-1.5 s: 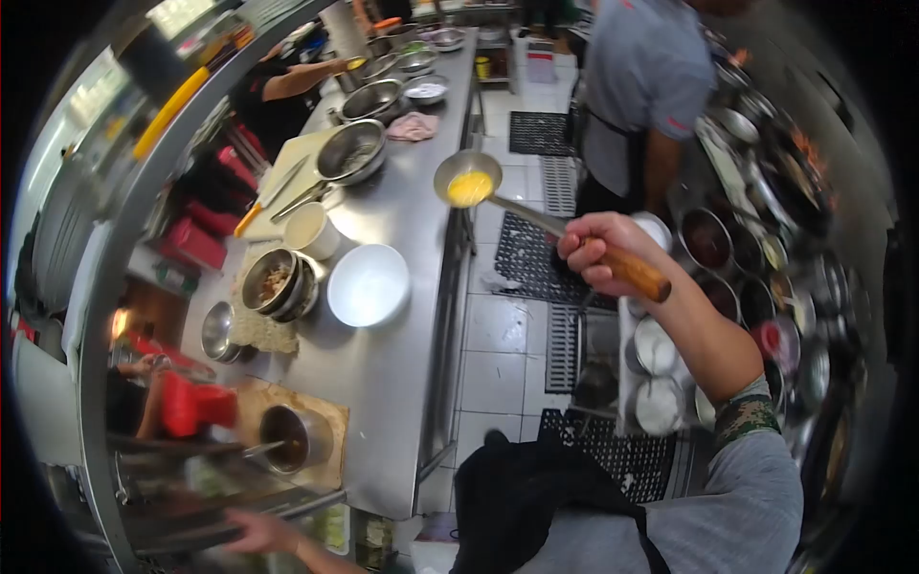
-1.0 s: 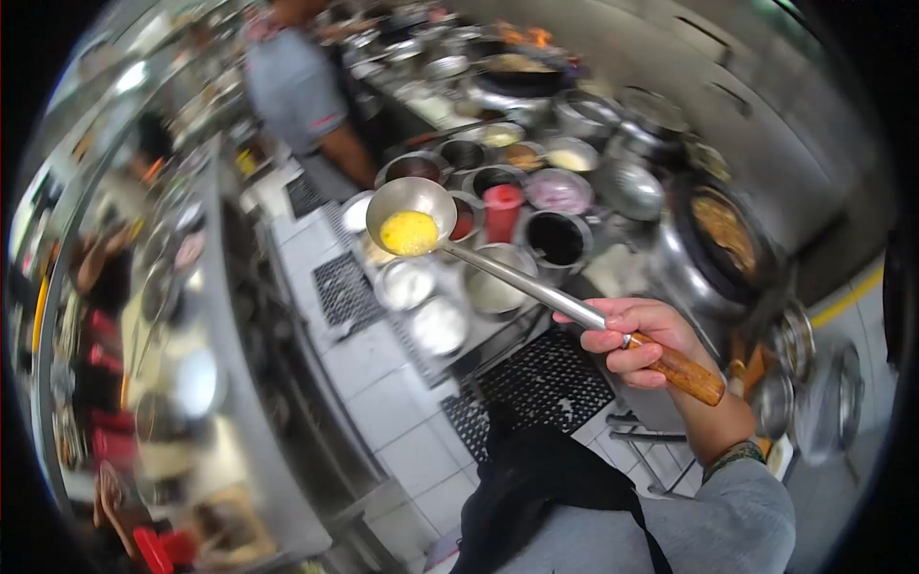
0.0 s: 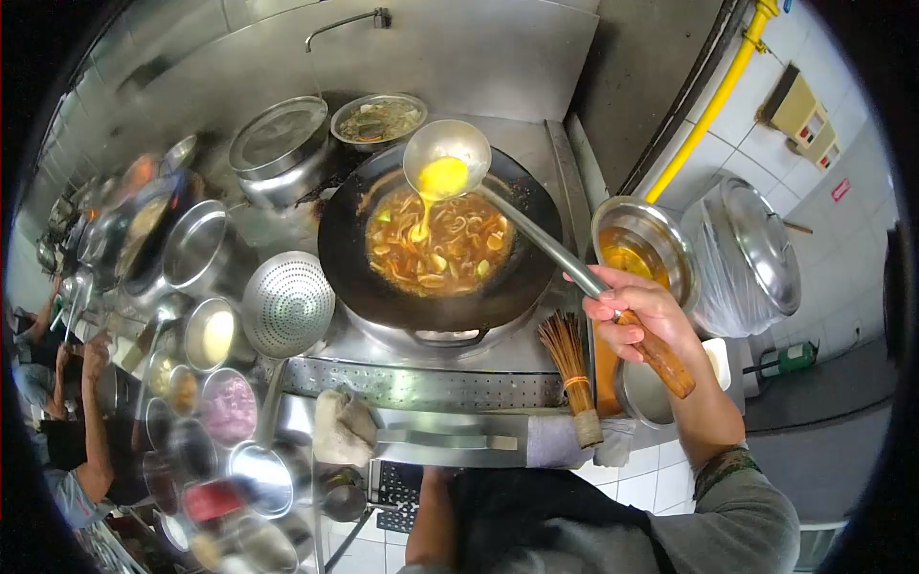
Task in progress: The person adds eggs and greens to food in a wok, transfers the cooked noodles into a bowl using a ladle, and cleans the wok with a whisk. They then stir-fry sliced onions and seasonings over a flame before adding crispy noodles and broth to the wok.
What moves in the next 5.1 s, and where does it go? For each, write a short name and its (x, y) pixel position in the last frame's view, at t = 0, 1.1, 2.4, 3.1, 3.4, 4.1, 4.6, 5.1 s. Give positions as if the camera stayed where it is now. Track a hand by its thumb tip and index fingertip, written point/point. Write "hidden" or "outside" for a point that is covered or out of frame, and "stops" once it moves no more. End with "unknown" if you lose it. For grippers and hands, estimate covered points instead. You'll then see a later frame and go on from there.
metal ladle with wooden handle: (534, 234) (544, 201) (518, 229) (563, 258) (535, 271) (686, 321) (688, 309) (544, 302)
left hand: (446, 435)/(445, 431) (445, 383)/(431, 354) (483, 347)/(468, 352) (481, 349)/(463, 354) (483, 350)/(464, 352) (471, 345)/(452, 348) stops
right hand: (610, 299)/(584, 285) (580, 262)/(566, 241) (569, 285)/(544, 267) (600, 353)/(594, 317) (566, 385)/(573, 342) (681, 396)/(690, 361) (705, 408)/(699, 376) (586, 394)/(578, 353)

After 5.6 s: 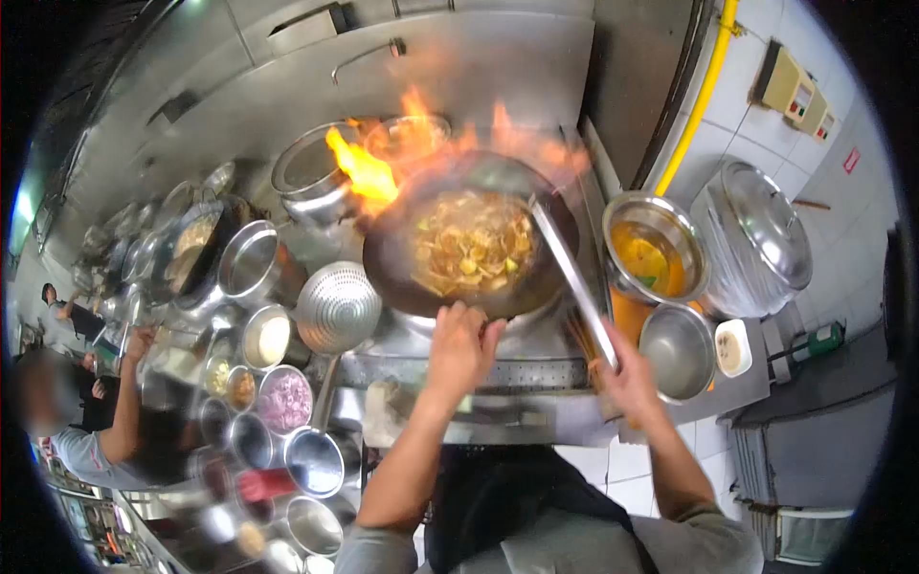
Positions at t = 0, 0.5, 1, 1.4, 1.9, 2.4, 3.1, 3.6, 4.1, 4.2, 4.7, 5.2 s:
metal ladle with wooden handle: (569, 270) (658, 240) hidden hidden hidden hidden hidden hidden (671, 244) stops
bunch of green vegetable strips: hidden hidden hidden hidden hidden hidden hidden outside (447, 189) (479, 190) (479, 240) (479, 240)
crumpled off-white cloth: (385, 409) (385, 409) (385, 409) (385, 409) (385, 409) (385, 409) (385, 409) (385, 409) (385, 409) (385, 409) (395, 401) (385, 441)
left hand: (501, 327)/(485, 332) (502, 332)/(488, 329) outside unknown
right hand: (607, 364)/(611, 318) (696, 309)/(692, 274) (424, 573)/(386, 560) outside unknown

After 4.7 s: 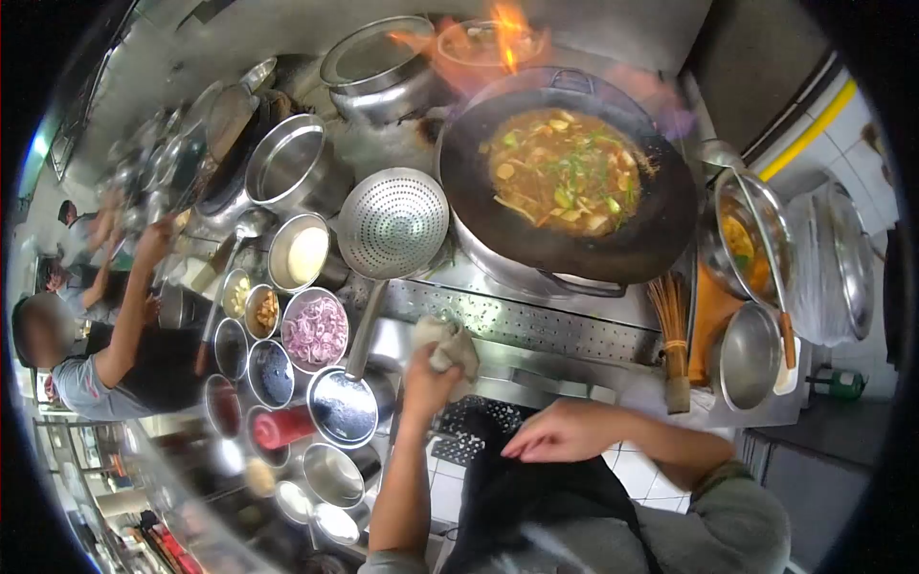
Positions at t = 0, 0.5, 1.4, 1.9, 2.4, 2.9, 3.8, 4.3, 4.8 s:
metal ladle with wooden handle: (765, 241) (765, 241) (765, 241) (765, 241) (765, 241) (751, 220) (324, 291) outside outside
black wok: (569, 181) (569, 181) (569, 181) (569, 181) (569, 181) (580, 180) outside outside outside
crumpled off-white cloth: (448, 346) (431, 394) (376, 464) (422, 441) (555, 312) (567, 319) outside outside outside
left hand: (465, 368)/(434, 345) (430, 398)/(429, 381) (347, 483)/(388, 441) (394, 456)/(424, 425) (530, 270)/(559, 280) (559, 290)/(567, 295) outside outside outside
right hand: (529, 461)/(512, 455) (504, 421)/(511, 408) (435, 279)/(430, 275) (444, 283)/(447, 282) (674, 181)/(672, 154) (780, 289)/(787, 277) (459, 495)/(471, 484) outside outside

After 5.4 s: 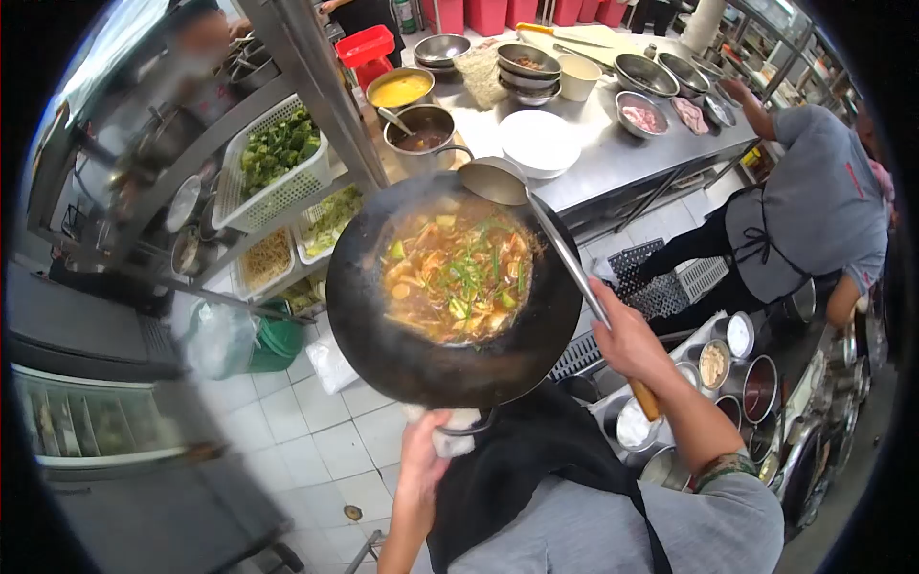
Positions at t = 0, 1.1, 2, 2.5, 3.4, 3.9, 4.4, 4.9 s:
metal ladle with wooden handle: (560, 247) (573, 289) (589, 292) (656, 170) (610, 193) (559, 298) (526, 355) (585, 291)
black wok: (454, 287) (457, 285) (475, 265) (478, 251) (459, 285) (456, 283) (457, 278) (483, 264)
crumpled off-white cloth: (451, 429) (451, 426) (479, 406) (495, 397) (470, 425) (452, 421) (455, 415) (467, 417)
left hand: (443, 414)/(449, 405) (444, 407)/(451, 401) (474, 390)/(475, 376) (486, 377)/(489, 366) (458, 408)/(464, 402) (446, 402)/(449, 391) (451, 390)/(454, 377) (457, 394)/(466, 388)
right hand: (598, 328)/(596, 286) (604, 373)/(603, 332) (636, 328)/(624, 316) (711, 192)/(723, 212) (651, 260)/(638, 230) (597, 361)/(588, 316) (577, 399)/(555, 384) (638, 331)/(629, 317)

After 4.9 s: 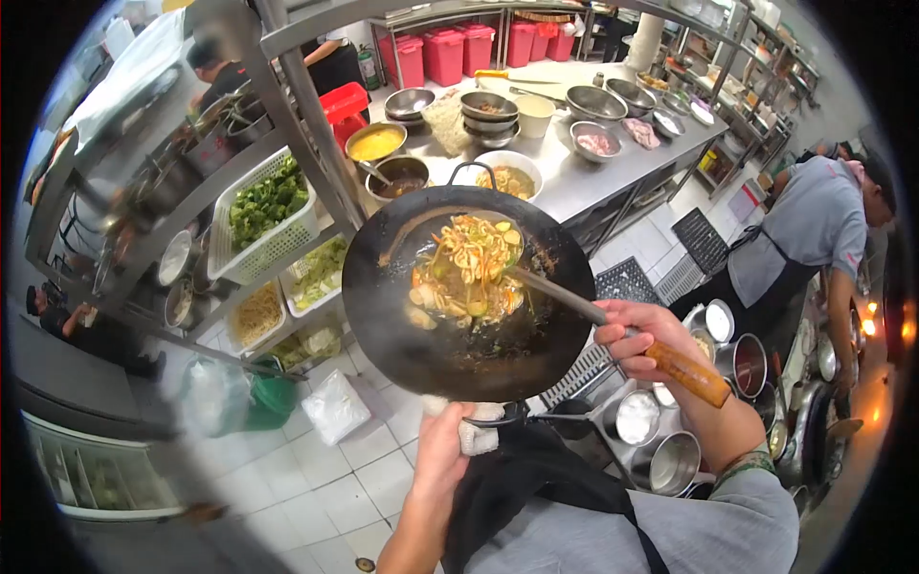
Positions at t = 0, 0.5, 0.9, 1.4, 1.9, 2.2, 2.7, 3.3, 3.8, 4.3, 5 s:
metal ladle with wooden handle: (563, 296) (598, 173) (567, 191) (525, 259) (531, 326) (490, 356) (550, 282) (588, 179) (577, 210) (454, 394) (382, 511)
black wok: (468, 293) (468, 280) (460, 304) (450, 309) (433, 312) (437, 309) (458, 298) (469, 291) (465, 299) (380, 415) (321, 509)
crumpled off-white cloth: (474, 426) (485, 421) (476, 441) (465, 432) (455, 427) (442, 422) (464, 420) (474, 422) (473, 428) (413, 534) outside
left hand: (462, 405)/(469, 400) (472, 400)/(467, 385) (464, 424)/(458, 413) (455, 413)/(460, 407) (454, 402)/(450, 393) (441, 398)/(438, 382) (452, 401)/(458, 397) (460, 403)/(464, 397) (457, 411)/(464, 407) (395, 528)/(401, 521) (360, 573)/(356, 562)
right hand: (614, 314)/(603, 305) (635, 196)/(624, 190) (587, 244)/(587, 214) (569, 311)/(558, 280) (564, 379)/(557, 354) (564, 394)/(535, 375) (598, 306)/(585, 294) (601, 207)/(596, 197) (622, 270)/(610, 240) (524, 440)/(502, 405) (446, 522)/(425, 511)

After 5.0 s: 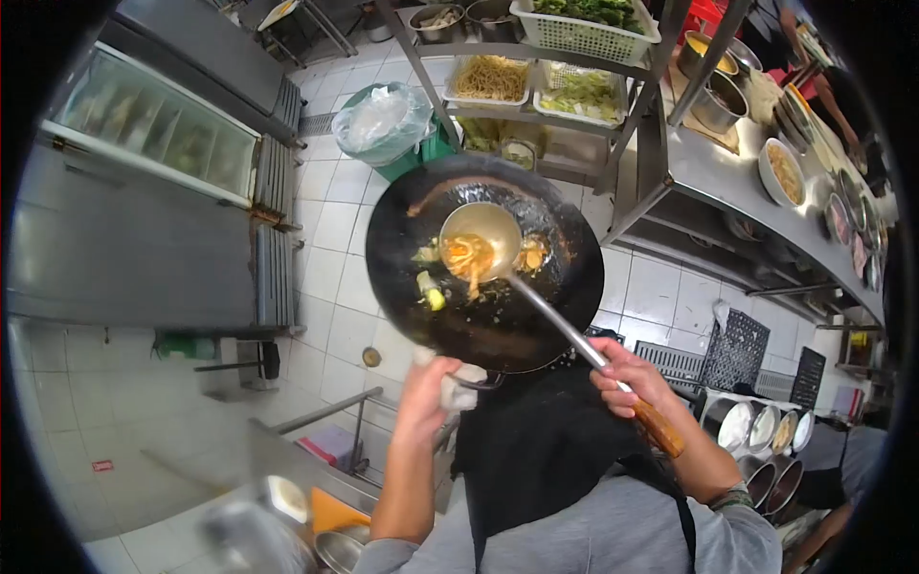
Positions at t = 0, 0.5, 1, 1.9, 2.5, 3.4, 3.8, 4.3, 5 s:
metal ladle with wooden handle: (549, 313) (544, 298) (559, 278) (692, 270) (830, 232) (823, 239) (813, 480) outside outside
black wok: (484, 264) (472, 242) (467, 255) (597, 230) (738, 219) (734, 201) (820, 311) outside outside
crumpled off-white cloth: (455, 382) (483, 358) (462, 382) (541, 376) (681, 307) (647, 260) (713, 337) outside outside
left hand: (457, 361)/(459, 348) (483, 341)/(466, 322) (461, 362)/(460, 350) (542, 354)/(547, 346) (686, 282)/(683, 282) (657, 243)/(658, 248) (721, 340)/(743, 307) outside outside
right hand: (606, 371)/(588, 346) (576, 353)/(569, 329) (593, 327)/(585, 305) (724, 349)/(712, 320) (823, 256)/(824, 248) (815, 265)/(816, 259) (751, 518)/(759, 525) outside outside

